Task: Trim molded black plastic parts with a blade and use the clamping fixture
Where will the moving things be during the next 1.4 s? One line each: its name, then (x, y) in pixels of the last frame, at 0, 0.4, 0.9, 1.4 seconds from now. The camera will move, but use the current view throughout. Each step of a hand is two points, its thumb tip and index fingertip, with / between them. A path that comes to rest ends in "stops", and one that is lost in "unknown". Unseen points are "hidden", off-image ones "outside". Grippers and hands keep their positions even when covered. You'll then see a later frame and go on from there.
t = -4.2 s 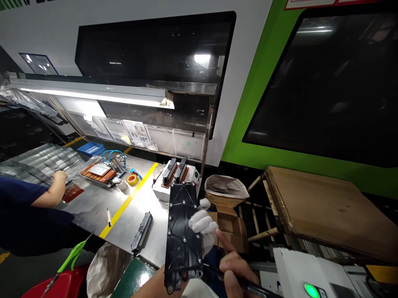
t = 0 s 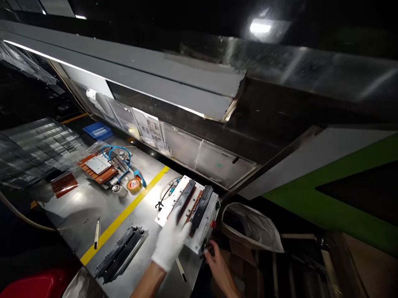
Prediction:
black plastic frame part: (201, 209) (206, 201) outside outside
black pen-shaped trimming blade: (208, 248) (229, 271) outside outside
left hand: (185, 223)/(176, 206) (206, 211)/(200, 198) (178, 282)/(174, 272) outside

